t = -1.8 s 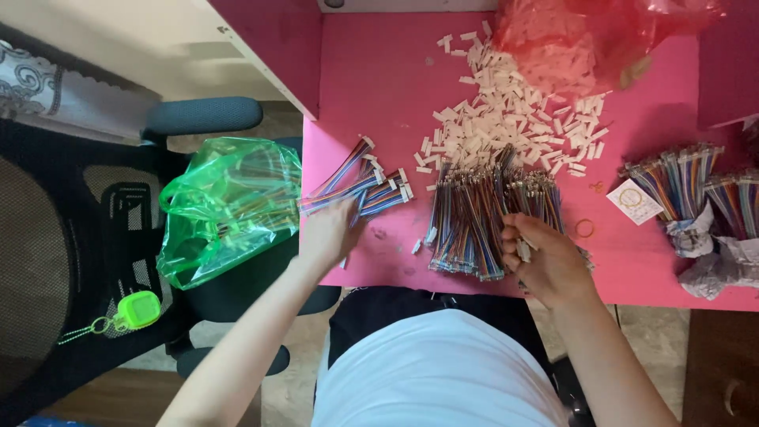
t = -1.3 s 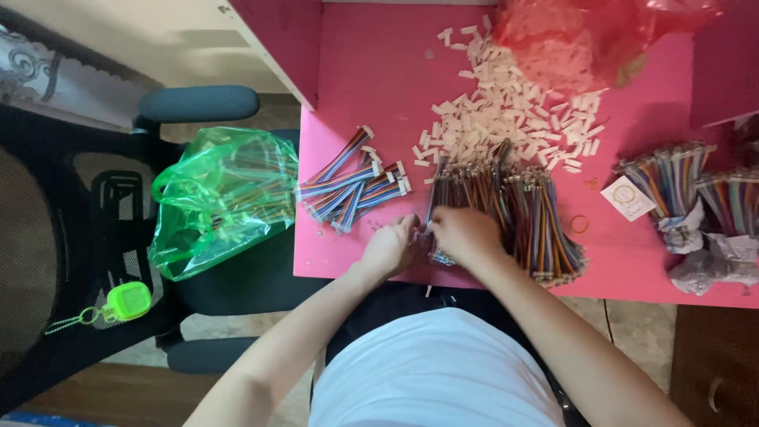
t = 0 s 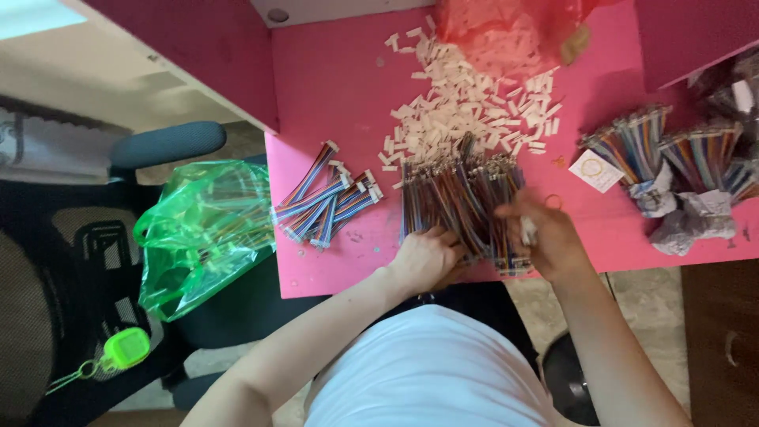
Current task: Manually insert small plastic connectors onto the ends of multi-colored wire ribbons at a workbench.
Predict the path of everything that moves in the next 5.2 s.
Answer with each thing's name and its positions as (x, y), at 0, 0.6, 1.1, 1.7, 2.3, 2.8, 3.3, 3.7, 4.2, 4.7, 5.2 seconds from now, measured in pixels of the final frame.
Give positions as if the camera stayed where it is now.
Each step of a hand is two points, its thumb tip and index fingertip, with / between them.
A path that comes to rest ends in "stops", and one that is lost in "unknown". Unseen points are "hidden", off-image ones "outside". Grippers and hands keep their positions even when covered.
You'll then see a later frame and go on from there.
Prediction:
multi-colored wire ribbon: (429, 213) (420, 205) (393, 184) (390, 193) (405, 258) (406, 255) (406, 253) (406, 256) (404, 266) (399, 272) (391, 256)
handful of white plastic connectors: (528, 230) (471, 279) (467, 246) (462, 256) hidden hidden (485, 231) (483, 233) hidden hidden hidden
left hand: (463, 273)/(456, 255) (433, 260)/(446, 244) (423, 213)/(432, 216) (373, 165)/(393, 160) (436, 218)/(444, 223) (432, 220)/(441, 223) (432, 220)/(440, 227) (428, 220)/(439, 223) (431, 228)/(441, 234) (431, 227)/(441, 233) (423, 215)/(437, 220)
right hand: (522, 199)/(502, 212) (447, 259)/(447, 271) (432, 251)/(427, 251) (426, 259)/(429, 272) (453, 182)/(466, 210) (457, 186)/(461, 214) (459, 193)/(446, 201) (459, 199)/(446, 205) (452, 195)/(451, 217) (441, 192)/(429, 198) (442, 195)/(432, 195)

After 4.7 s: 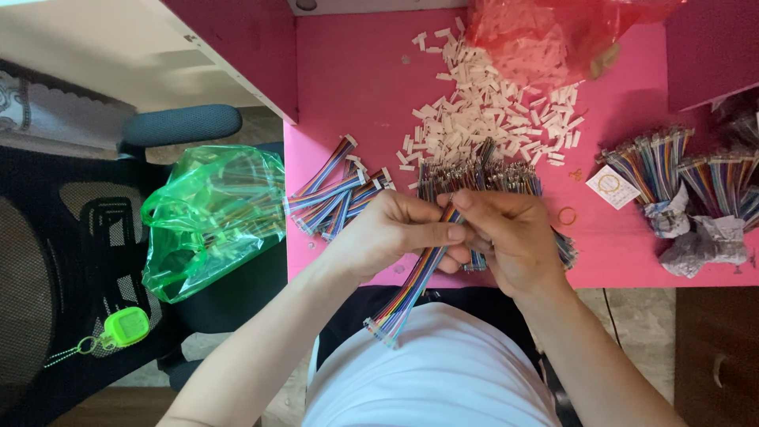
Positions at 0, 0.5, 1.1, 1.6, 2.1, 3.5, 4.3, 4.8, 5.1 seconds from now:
multi-colored wire ribbon: (419, 275) (412, 258) (388, 259) (404, 276) (401, 274) (402, 274) (433, 277) (454, 265) (480, 246)
handful of white plastic connectors: hidden hidden (475, 231) (487, 231) (490, 249) (496, 240) (485, 240) (491, 243) (494, 232)
white plastic connector: hidden hidden hidden (461, 245) (459, 247) (456, 245) (456, 243) (465, 245) (472, 229)
left hand: (457, 232)/(464, 239) (448, 219)/(459, 226) (436, 225)/(446, 231) (445, 252)/(456, 256) (443, 254)/(457, 256) (439, 255)/(440, 265) (438, 249)/(436, 257) (440, 249)/(433, 263) (450, 238)/(435, 253)
right hand: (467, 198)/(452, 203) (466, 202)/(455, 201) (480, 210)/(453, 197) (466, 226)/(450, 228) (472, 248)/(451, 238) (465, 244)/(452, 239) (451, 242)/(446, 238) (454, 246)/(449, 236) (465, 231)/(458, 225)

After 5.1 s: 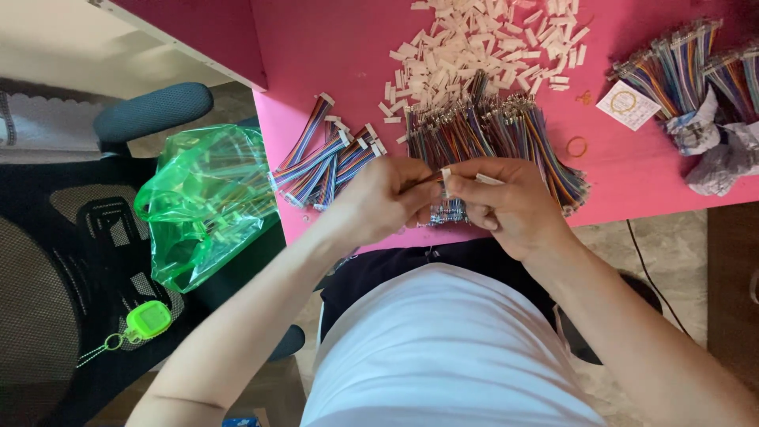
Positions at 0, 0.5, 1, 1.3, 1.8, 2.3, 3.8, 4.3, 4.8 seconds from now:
multi-colored wire ribbon: (385, 199) (336, 172) (311, 170) stops
multi-colored wire ribbon: hidden hidden (456, 167) (439, 165) (408, 130) (419, 213) (404, 216) (394, 240) (393, 246)
handful of white plastic connectors: (489, 180) (535, 164) (513, 198) (501, 217) (482, 209) hidden (498, 203) (473, 192) (478, 209)
white plastic connector: (447, 180) (379, 154) stops
left hand: (438, 194)/(425, 212) (375, 161)/(370, 148) (466, 223)/(462, 214) (454, 210)/(457, 196) (439, 189)/(453, 188) (443, 163)/(454, 167) (437, 169)/(449, 170) (435, 207)/(448, 212) (438, 218)/(448, 225)
right hand: (456, 183)/(449, 178) (527, 120)/(509, 138) (509, 168)/(501, 189) (482, 190)/(472, 219) (446, 212)/(448, 224) (478, 163)/(472, 191) (480, 148)/(465, 163) (477, 182)/(447, 162) (464, 199)/(441, 188)

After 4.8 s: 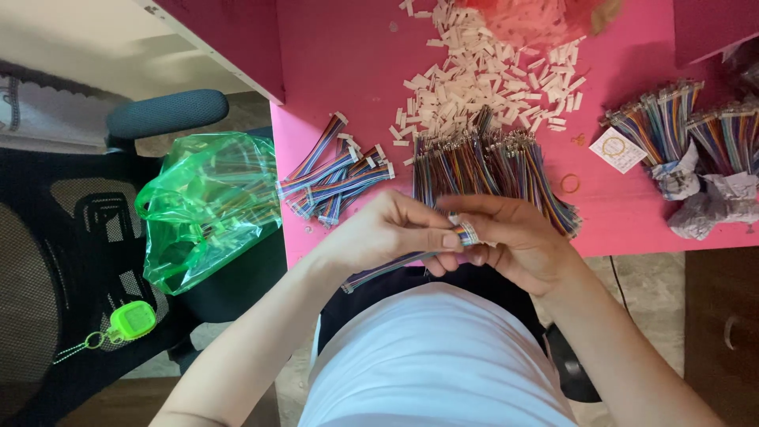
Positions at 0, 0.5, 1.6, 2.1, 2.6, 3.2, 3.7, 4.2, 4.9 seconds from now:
multi-colored wire ribbon: (401, 261) (391, 253) (387, 259) (388, 261) (387, 262) (383, 251) (389, 244) (384, 254) (378, 229)
handful of white plastic connectors: (484, 231) (495, 243) (502, 226) (509, 226) (508, 228) (495, 226) (503, 218) (501, 223) (497, 224)
left hand: (448, 237)/(457, 245) (444, 239)/(447, 251) (444, 245)/(440, 257) (446, 243)/(445, 256) (447, 246)/(441, 258) (443, 238)/(437, 250) (431, 209)/(437, 214) (428, 225)/(434, 226) (437, 225)/(434, 224)
right hand: (471, 221)/(449, 209) (483, 228)/(461, 219) (475, 232)/(459, 220) (477, 231)/(461, 222) (467, 233)/(462, 221) (453, 233)/(448, 225) (470, 221)/(458, 212) (469, 229)/(457, 220) (460, 227)/(458, 220)

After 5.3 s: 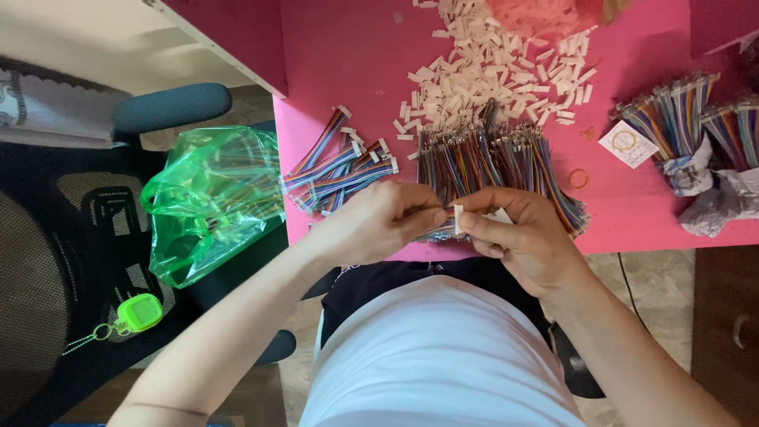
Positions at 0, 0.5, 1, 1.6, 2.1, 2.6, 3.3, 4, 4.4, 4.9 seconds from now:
multi-colored wire ribbon: (382, 227) (380, 223) (382, 220) (379, 220) (386, 216) (383, 198) (338, 158) stops
multi-colored wire ribbon: hidden hidden hidden hidden hidden hidden hidden (540, 190) (546, 189) (491, 154)
handful of white plastic connectors: (499, 216) (501, 216) (498, 211) (491, 211) (496, 211) (492, 232) hidden hidden hidden hidden
white plastic connector: (458, 219) (461, 220) (457, 213) (454, 210) (458, 210) (459, 202) (383, 136) stops
left hand: (441, 217)/(432, 221) (439, 225)/(431, 219) (441, 217)/(432, 218) (440, 224)/(423, 225) (443, 224)/(432, 214) (429, 219)/(436, 208) (368, 152)/(364, 145) (457, 206)/(457, 197) (463, 217)/(462, 210) (496, 219)/(509, 211)
right hand: (468, 218)/(462, 211) (465, 221)/(458, 216) (465, 218)/(460, 211) (458, 213)/(455, 208) (465, 208)/(460, 205) (467, 201)/(462, 198) (549, 198)/(558, 213) (531, 220)/(549, 220) (566, 207)/(597, 191) (526, 219)/(515, 219)

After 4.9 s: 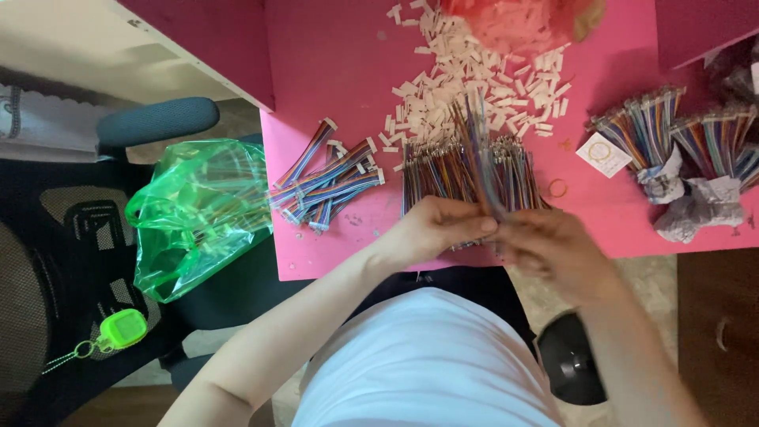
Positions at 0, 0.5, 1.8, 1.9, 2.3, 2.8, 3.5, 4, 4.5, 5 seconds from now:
multi-colored wire ribbon: (483, 166) (447, 173) (441, 248) (439, 249) (417, 245) (402, 245) (399, 259) (391, 257) stops
handful of white plastic connectors: hidden hidden hidden hidden hidden (484, 216) (492, 223) (496, 253) (496, 249) (491, 247)
white plastic connector: hidden hidden hidden hidden hidden (460, 204) (465, 228) (467, 241) (467, 238) (465, 234)
left hand: (488, 230)/(501, 222) (455, 184)/(469, 186) (473, 209)/(484, 212) (472, 208)/(482, 215) (468, 202)/(477, 217) (445, 213)/(451, 220) (446, 237)/(455, 244) (448, 250)/(444, 262) stops
right hand: (518, 230)/(507, 230) (471, 230)/(473, 243) (500, 175)/(502, 213) (503, 173)/(512, 225) (477, 177)/(464, 184) (487, 210)/(469, 187) (479, 225)/(456, 212) (480, 240)/(460, 237) (484, 236)/(462, 231) (482, 232)/(460, 226)

